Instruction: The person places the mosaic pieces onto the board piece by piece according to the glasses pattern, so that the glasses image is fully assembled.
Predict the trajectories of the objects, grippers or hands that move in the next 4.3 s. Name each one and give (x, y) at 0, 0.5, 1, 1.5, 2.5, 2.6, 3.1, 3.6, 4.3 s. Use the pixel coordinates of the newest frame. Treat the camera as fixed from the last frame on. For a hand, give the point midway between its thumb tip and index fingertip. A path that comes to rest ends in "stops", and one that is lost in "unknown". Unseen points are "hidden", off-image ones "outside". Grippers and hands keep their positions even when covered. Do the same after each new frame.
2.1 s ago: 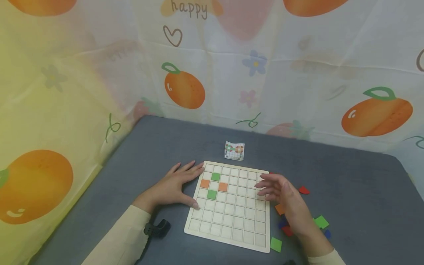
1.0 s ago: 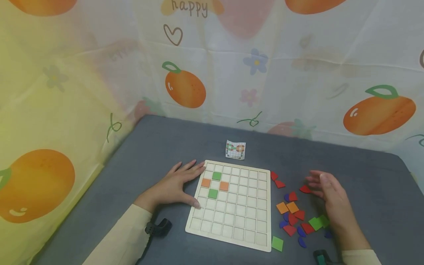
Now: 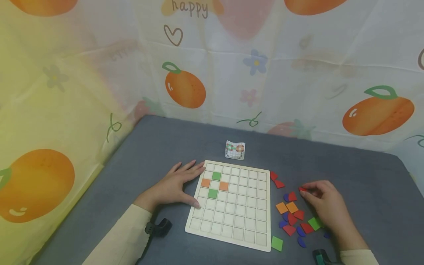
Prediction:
red quarter-circle mosaic piece: (303, 189) (304, 188) (290, 185) (263, 180) (214, 175) (211, 175) (207, 175) stops
right hand: (297, 189) (296, 186) (283, 180) (259, 176) (211, 172) (209, 171) (205, 171) (203, 170) (217, 156)

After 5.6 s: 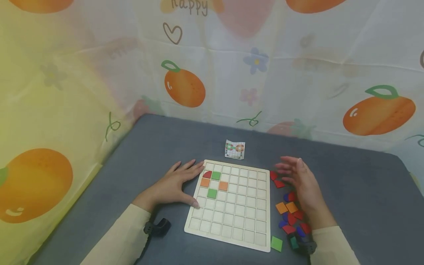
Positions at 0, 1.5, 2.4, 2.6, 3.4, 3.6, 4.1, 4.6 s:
red quarter-circle mosaic piece: (273, 175) (275, 177) (275, 176) (276, 177) (274, 175) (273, 174) (268, 173) (257, 170)
right hand: (283, 158) (268, 174) (269, 174) (269, 175) (269, 175) (269, 172) (263, 170) (252, 168)

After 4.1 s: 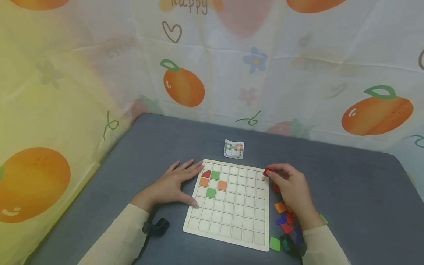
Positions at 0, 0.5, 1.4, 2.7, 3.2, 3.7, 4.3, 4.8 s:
red quarter-circle mosaic piece: (267, 172) (256, 170) (223, 175) stops
right hand: (262, 170) (251, 167) (218, 174) (232, 161) (263, 162) (282, 167) (269, 184) (269, 187)

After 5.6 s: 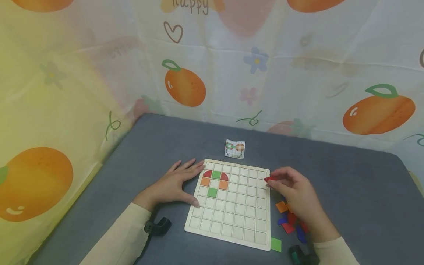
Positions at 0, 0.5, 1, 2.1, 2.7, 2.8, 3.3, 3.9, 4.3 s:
red quarter-circle mosaic piece: (270, 179) (243, 180) (210, 189) (204, 190) stops
right hand: (264, 178) (236, 181) (205, 188) (200, 190) (200, 182) (205, 178) (250, 165) (306, 172) (297, 177)

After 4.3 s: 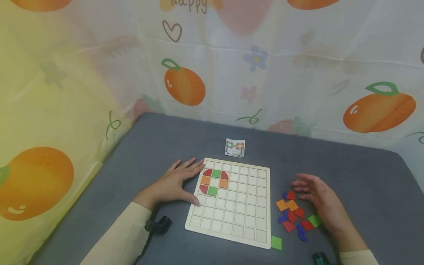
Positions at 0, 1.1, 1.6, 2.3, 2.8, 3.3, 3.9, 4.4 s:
red quarter-circle mosaic piece: (291, 195) (295, 195) (297, 194) (285, 189) (262, 186) (231, 189) (222, 192) (222, 191)
right hand: (297, 175) (285, 193) (288, 195) (279, 188) (256, 185) (227, 188) (219, 189) (220, 187)

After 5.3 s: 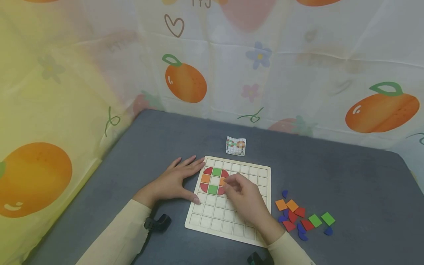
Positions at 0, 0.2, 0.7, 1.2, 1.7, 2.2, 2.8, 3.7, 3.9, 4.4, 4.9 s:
green square mosaic piece: (329, 219) (329, 219) (329, 219) (329, 219) (329, 219) (329, 219) (330, 217) (328, 210) (329, 207) (306, 200) (278, 193)
right hand: (220, 183) (220, 182) (239, 167) (274, 164) (301, 176) (318, 196) (316, 211) (318, 208) (315, 204) (299, 194) (272, 187)

